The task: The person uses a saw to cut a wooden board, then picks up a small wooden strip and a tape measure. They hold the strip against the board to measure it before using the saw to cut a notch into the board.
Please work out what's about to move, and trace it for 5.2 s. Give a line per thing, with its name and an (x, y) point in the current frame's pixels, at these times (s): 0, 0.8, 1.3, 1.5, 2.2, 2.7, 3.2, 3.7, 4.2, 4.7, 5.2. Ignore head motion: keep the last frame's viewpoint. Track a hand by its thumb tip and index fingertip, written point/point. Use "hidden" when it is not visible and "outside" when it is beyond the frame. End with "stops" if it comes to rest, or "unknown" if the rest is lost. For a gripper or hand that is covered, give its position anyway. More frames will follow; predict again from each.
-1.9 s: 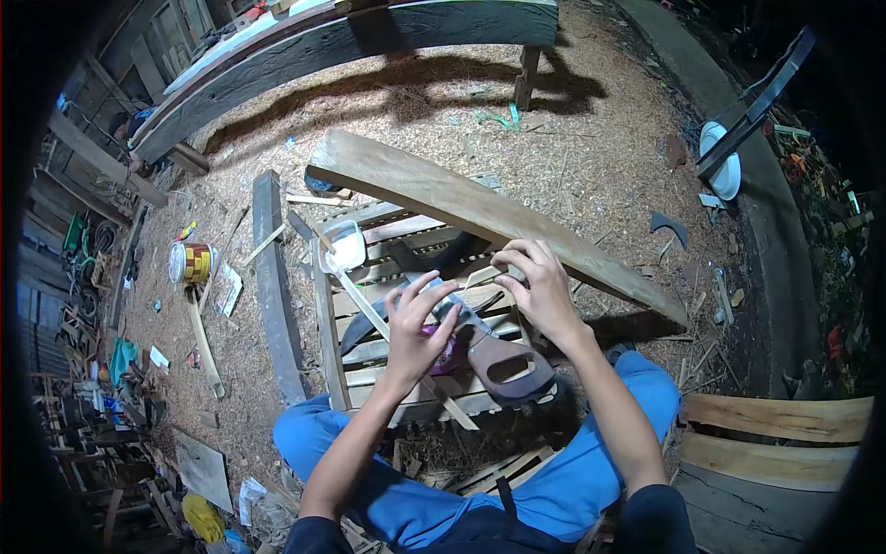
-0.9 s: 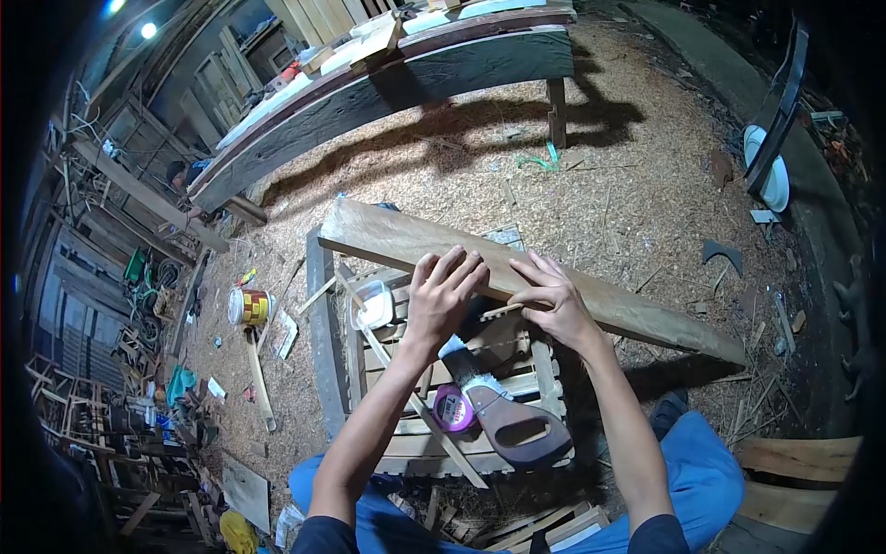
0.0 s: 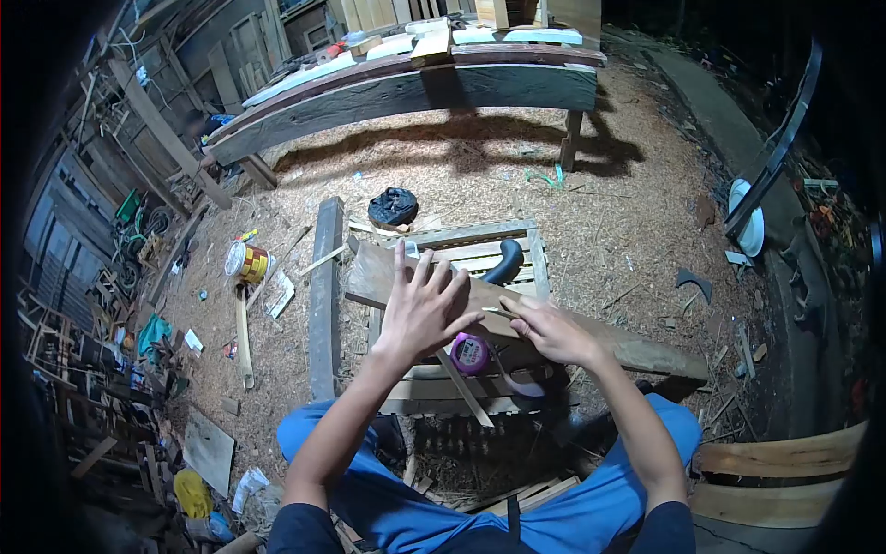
short angle-cut wooden piece: (500, 313) (465, 333) (462, 328) (460, 328) (455, 329) stops
left hand: (478, 308)/(461, 262) (454, 358)/(430, 316) (443, 354)/(421, 309) stops
right hand: (511, 320)/(501, 298) (467, 329)/(466, 317) (462, 343)/(470, 316) (461, 346)/(469, 326) (464, 355)/(450, 340) stops

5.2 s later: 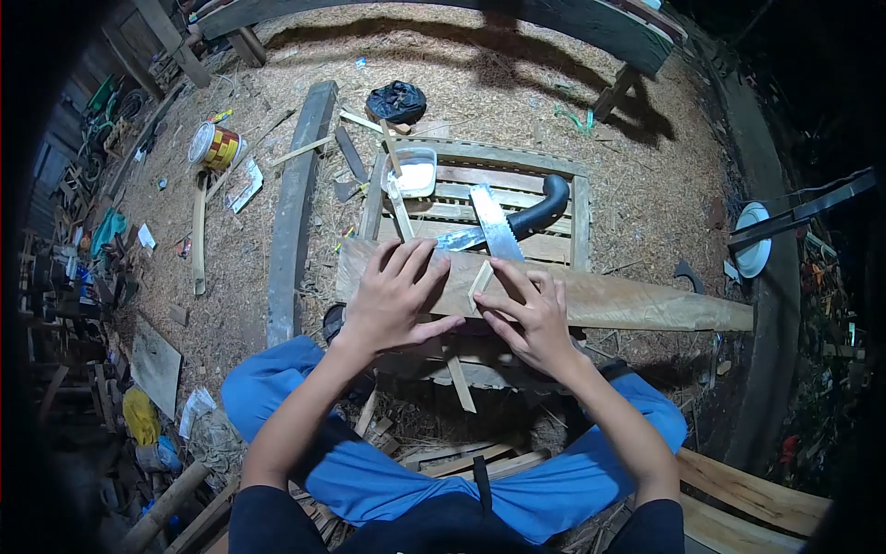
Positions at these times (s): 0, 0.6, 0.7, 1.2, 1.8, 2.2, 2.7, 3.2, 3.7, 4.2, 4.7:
large thick wooden board: (548, 295) (550, 296) (549, 295) (543, 294) (539, 295) (516, 292) stops
short angle-cut wooden piece: (479, 281) (482, 279) (481, 279) (474, 280) (460, 277) (442, 271) (413, 269) (401, 274) stops
left hand: (456, 314)/(443, 255) (458, 312)/(445, 250) (457, 311)/(444, 251) (450, 310)/(444, 257) (443, 309)/(427, 259) (402, 288)/(387, 227) (391, 295)/(370, 218) (380, 293)/(366, 229) (386, 302)/(368, 235) (375, 300)/(366, 229) (389, 312)/(371, 237)
right hand: (489, 316)/(476, 293) (494, 317)/(477, 294) (493, 317)/(476, 293) (482, 320)/(465, 295) (470, 322)/(451, 295) (453, 319)/(432, 289) (428, 318)/(404, 288) (419, 323)/(391, 290) (417, 319)/(393, 287) (399, 310)/(395, 287) (403, 310)/(399, 287)

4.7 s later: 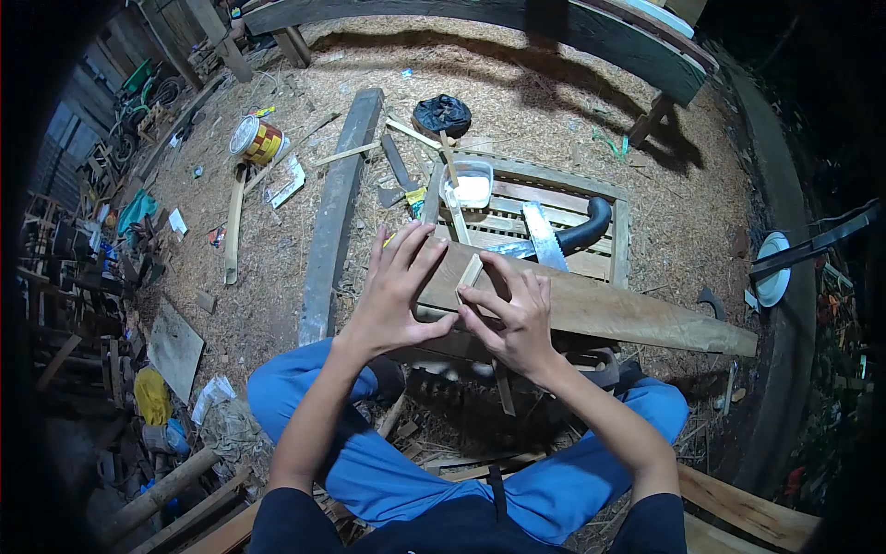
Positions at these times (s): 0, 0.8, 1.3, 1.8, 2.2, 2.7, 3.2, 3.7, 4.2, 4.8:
large thick wooden board: (565, 303) (578, 288) (595, 272) stops
short angle-cut wooden piece: (469, 274) (545, 277) (575, 275) (586, 268) (588, 277) (586, 292) (578, 312) (564, 331) (571, 321) (575, 325)
long thin wooden strip: (461, 237) (461, 237) (461, 237) (461, 237) (461, 237) (468, 291) (460, 296) (406, 286) (407, 274) (410, 275)
left hand: (451, 311)/(443, 239) (481, 286)/(478, 210) (527, 280)/(519, 219) (541, 268)/(559, 230) (543, 302)/(562, 264) (498, 401)/(512, 380) (497, 379)/(525, 372) (492, 334)/(517, 326) (498, 326)/(526, 320) (505, 330)/(534, 325)
right hand: (465, 310)/(464, 288) (538, 310)/(546, 284) (561, 307)/(573, 279) (575, 294)/(590, 268) (576, 305)/(594, 275) (574, 320)/(594, 290) (569, 338)/(593, 306) (558, 358)/(579, 327) (563, 351)/(584, 324) (564, 353)/(583, 325)

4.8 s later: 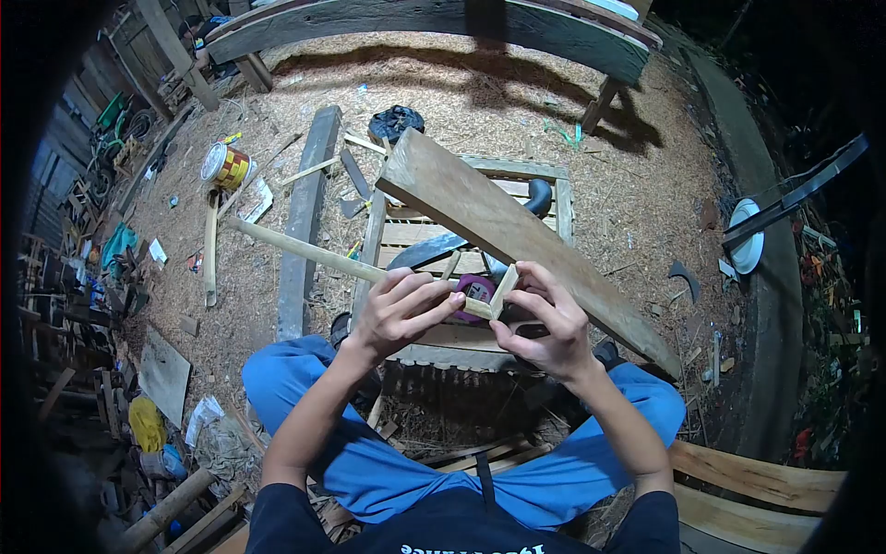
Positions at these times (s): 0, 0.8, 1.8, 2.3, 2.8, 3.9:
short angle-cut wooden piece: (504, 291) (503, 301) (510, 300) (531, 310) (519, 333) (490, 315)
long thin wooden strip: (360, 269) (362, 267) (362, 264) (383, 285) (386, 286) (376, 309)
left hand: (440, 305)/(463, 295) (443, 307)/(465, 298) (437, 301)/(464, 293) (482, 329)/(477, 313) (478, 331)/(472, 317) (461, 325)/(473, 301)
right hand: (498, 320)/(510, 289) (511, 310)/(506, 286) (520, 300)/(513, 285) (530, 313)/(526, 304) (521, 334)/(513, 313) (503, 326)/(499, 303)

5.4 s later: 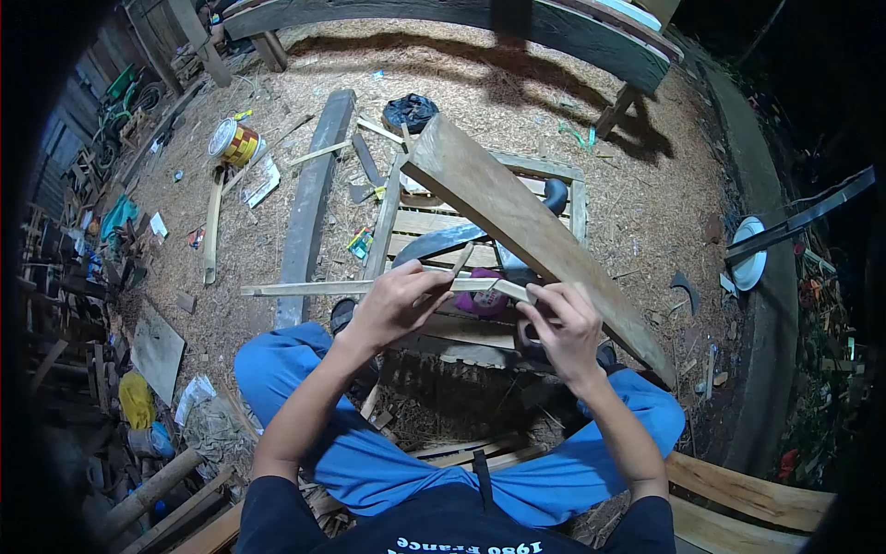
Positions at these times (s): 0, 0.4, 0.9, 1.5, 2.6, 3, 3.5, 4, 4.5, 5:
short angle-cut wooden piece: (512, 289) (495, 304) (504, 298) (503, 297) (527, 296) (534, 291) (536, 298) (529, 331) (510, 325) (498, 320)
long thin wooden strip: (365, 287) (383, 293) (395, 300) (392, 297) (409, 292) (412, 291) (414, 299) (417, 322) (402, 314) (397, 315)
left hand: (443, 293)/(450, 275) (466, 310)/(476, 286) (474, 313)/(484, 292) (474, 308)/(476, 293) (498, 308)/(500, 292) (505, 301)/(500, 295) (505, 306)/(503, 304) (498, 337)/(496, 335) (485, 331)/(479, 328) (469, 330)/(471, 320)
right hand: (526, 304)/(533, 286) (514, 315)/(520, 294) (522, 311)/(531, 292) (520, 306)/(525, 289) (551, 293)/(548, 287) (551, 295)/(553, 282) (552, 297)/(555, 288) (546, 333)/(550, 323) (532, 325)/(533, 319) (515, 318)/(516, 312)

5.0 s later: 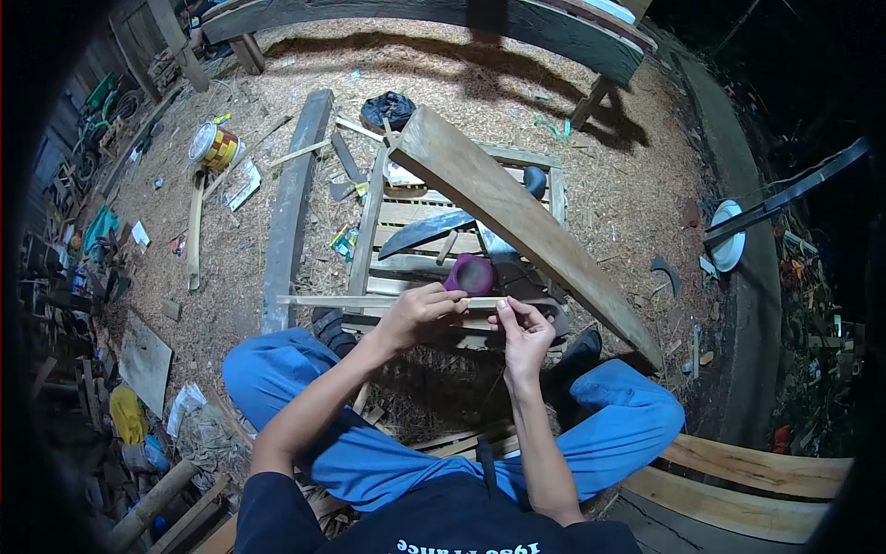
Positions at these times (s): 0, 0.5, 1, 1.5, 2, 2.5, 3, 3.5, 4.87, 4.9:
short angle-cut wooden piece: (486, 302) (474, 312) (470, 311) (471, 310) (476, 313) (477, 309) (475, 306) (476, 307) (510, 274) (510, 273)
long thin wooden strip: (388, 302) (384, 312) (384, 312) (383, 313) (388, 315) (390, 314) (388, 312) (387, 313) (412, 264) (413, 263)
left hand: (459, 313)/(460, 302) (454, 321)/(451, 313) (451, 317)/(451, 292) (452, 316)/(447, 304) (452, 317)/(448, 304) (448, 309)/(449, 304) (452, 310)/(448, 299) (453, 313)/(449, 300) (481, 276)/(475, 266) (482, 274)/(476, 265)
right hand: (503, 298)/(503, 293) (490, 309)/(493, 304) (492, 308)/(494, 304) (492, 308)/(495, 303) (495, 311)/(499, 305) (499, 306)/(504, 299) (498, 302)/(502, 295) (498, 303)/(502, 296) (538, 273)/(554, 224) (538, 274)/(553, 225)

